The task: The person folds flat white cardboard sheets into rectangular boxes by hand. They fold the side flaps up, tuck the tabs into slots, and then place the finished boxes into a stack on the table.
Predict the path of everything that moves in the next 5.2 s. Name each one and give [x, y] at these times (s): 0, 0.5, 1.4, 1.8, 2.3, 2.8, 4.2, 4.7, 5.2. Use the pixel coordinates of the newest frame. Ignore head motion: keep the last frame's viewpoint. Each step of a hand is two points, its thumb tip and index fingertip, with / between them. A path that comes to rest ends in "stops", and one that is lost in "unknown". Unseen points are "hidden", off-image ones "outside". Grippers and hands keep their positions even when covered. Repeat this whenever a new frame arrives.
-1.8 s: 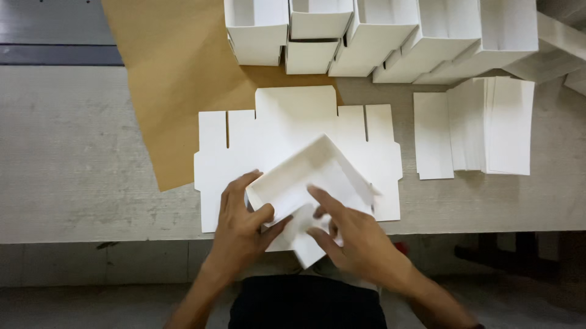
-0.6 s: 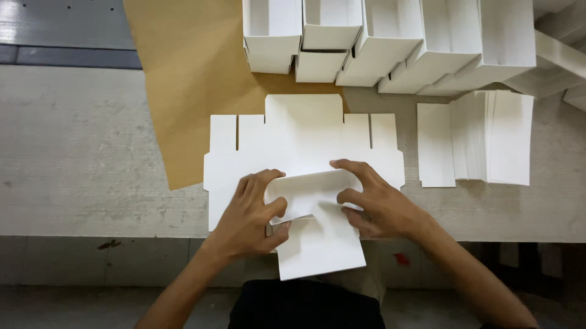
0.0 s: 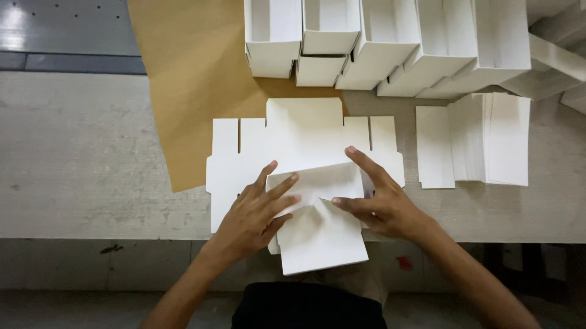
white cardboard box: [318, 212] [320, 212] [317, 187] [317, 185] [315, 189] [307, 194] [309, 198] [329, 197] [332, 187]
left hand: [289, 214]/[303, 203] [302, 260]/[303, 205] [287, 216]/[285, 214] [280, 202]/[287, 197] [287, 213]/[276, 209] [290, 212]/[299, 214] [289, 220]/[294, 212] [297, 242]/[300, 232] [327, 246]/[315, 216]
right hand: [346, 207]/[335, 208] [364, 276]/[334, 209] [350, 197]/[338, 191] [344, 196]/[350, 190] [335, 217]/[353, 208] [313, 246]/[323, 227] [317, 242]/[331, 236] [384, 198]/[365, 182] [328, 226]/[331, 215]

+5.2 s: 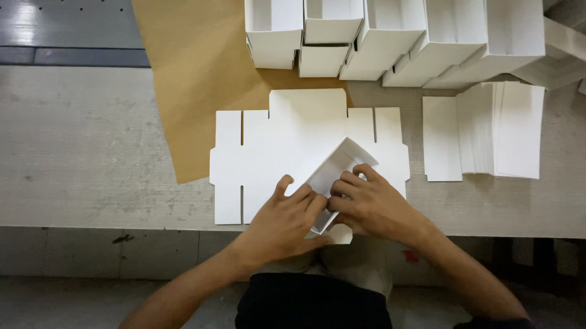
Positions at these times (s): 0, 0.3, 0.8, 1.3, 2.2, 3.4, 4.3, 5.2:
white cardboard box: [336, 179] [337, 179] [339, 179] [337, 181] [325, 184] [345, 193] stops
white rectangular insert card: [442, 139] [442, 139] [442, 139] [442, 139] [442, 139] [466, 201] [341, 188] [352, 203]
left hand: [331, 238]/[319, 208] [334, 226]/[317, 216] [333, 222]/[319, 217] [326, 222]/[307, 223] [307, 218]/[275, 169] [314, 167]/[322, 147] [311, 161]/[327, 148] [326, 152]/[332, 147]
right hand: [332, 218]/[336, 207] [339, 213]/[340, 202] [338, 213]/[337, 201] [341, 206]/[337, 202] [327, 229]/[378, 164] [488, 238]/[488, 234] [360, 232]/[340, 221] [359, 251]/[344, 235]

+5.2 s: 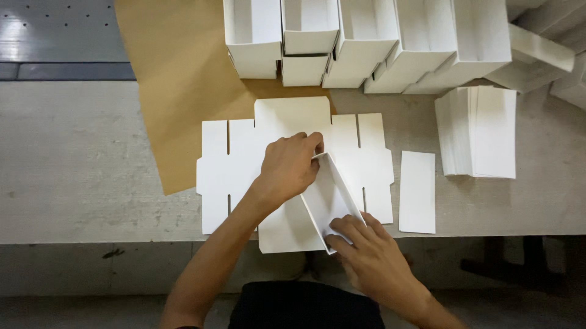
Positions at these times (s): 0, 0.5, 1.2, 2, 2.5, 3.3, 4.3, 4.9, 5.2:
white cardboard box: [330, 201] [458, 117] [514, 24] [449, 28] stops
flat white die-cut box sheet: [295, 128] [295, 128] [295, 128] [298, 181] [299, 174] [297, 172] [301, 180] [298, 169] [297, 169]
left hand: [309, 159]/[315, 154] [309, 239]/[304, 182] [297, 253]/[309, 226] [306, 282]/[309, 226] [267, 229]/[262, 199] [268, 179]/[246, 161] [275, 194]/[253, 166] [260, 219]/[264, 214] [278, 202]/[255, 171]
right hand: [345, 255]/[329, 240] [483, 187]/[460, 172] [480, 58]/[495, 26] [341, 221]/[325, 187] [371, 219]/[327, 193] [314, 182]/[341, 137] [338, 190]/[345, 146] [354, 219]/[335, 209] [319, 196]/[338, 164]

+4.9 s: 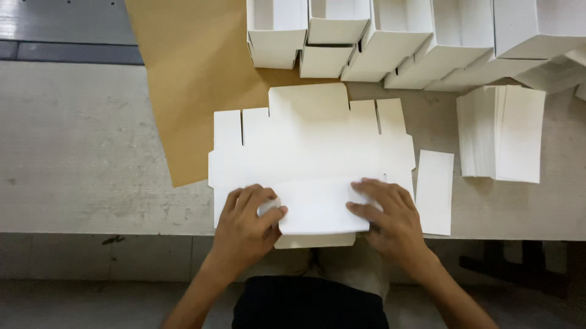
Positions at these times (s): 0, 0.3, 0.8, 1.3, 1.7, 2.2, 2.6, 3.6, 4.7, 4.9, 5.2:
flat white die-cut box sheet: [311, 164] [311, 164] [311, 162] [311, 161] [311, 161] [311, 160] [311, 161] [344, 174] [318, 147] stops
left hand: [274, 216]/[280, 212] [293, 199]/[270, 166] [291, 198]/[291, 176] [297, 188]/[302, 176] [306, 197]/[307, 188] [298, 199]/[305, 185] [310, 204]/[312, 193] [253, 180]/[279, 170] [305, 204]/[300, 156] [300, 202]/[299, 156] [306, 205]/[300, 173]
right hand: [370, 218]/[352, 208] [335, 194]/[356, 161] [317, 211]/[332, 165] [328, 201]/[325, 173] [326, 203]/[324, 187] [348, 205]/[353, 181] [359, 222]/[380, 173] [370, 304]/[352, 245] [307, 218]/[307, 149] [322, 220]/[317, 151] [342, 214]/[334, 155]

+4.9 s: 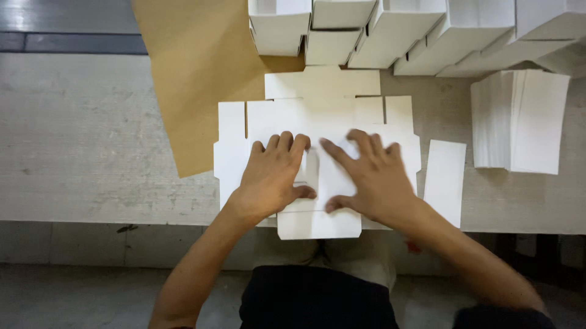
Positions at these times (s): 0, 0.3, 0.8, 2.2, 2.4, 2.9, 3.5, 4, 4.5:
flat white die-cut box sheet: [322, 139] [324, 143] [330, 149] [330, 151] [331, 152] [333, 234] [328, 175] [329, 172] [324, 167]
left hand: [306, 195]/[305, 148] [312, 198]/[306, 165] [317, 223]/[301, 216] [317, 217]/[319, 200] [323, 225]/[308, 203] [199, 328]/[223, 300] [296, 278]/[304, 194] [282, 220]/[295, 196] [297, 189]/[278, 146]
right hand: [328, 212]/[323, 142] [348, 207]/[341, 147] [349, 224]/[341, 222] [326, 230]/[329, 197] [362, 224]/[363, 195] [414, 205]/[417, 200] [384, 224]/[364, 188] [384, 202]/[369, 193] [356, 180]/[378, 149]

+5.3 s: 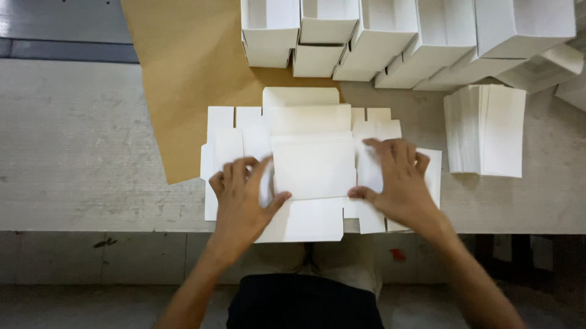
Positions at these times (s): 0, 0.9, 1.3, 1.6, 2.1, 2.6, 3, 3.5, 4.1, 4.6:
flat white die-cut box sheet: [313, 172] [312, 166] [312, 165] [311, 166] [309, 164] [305, 171] [305, 171] [303, 165] [341, 174] [315, 175]
left hand: [290, 197]/[269, 160] [293, 194]/[270, 173] [292, 198]/[292, 179] [292, 199]/[298, 172] [301, 185]/[293, 188] [295, 203]/[298, 195] [307, 225]/[300, 195] [274, 214]/[297, 214] [258, 172]/[206, 168] [299, 303]/[307, 213]
right hand: [349, 198]/[365, 144] [336, 196]/[348, 172] [295, 210]/[307, 177] [340, 207]/[350, 161] [327, 215]/[321, 181] [336, 209]/[323, 191] [307, 229]/[310, 190] [389, 207]/[377, 172] [376, 266]/[365, 260] [358, 267]/[339, 233]

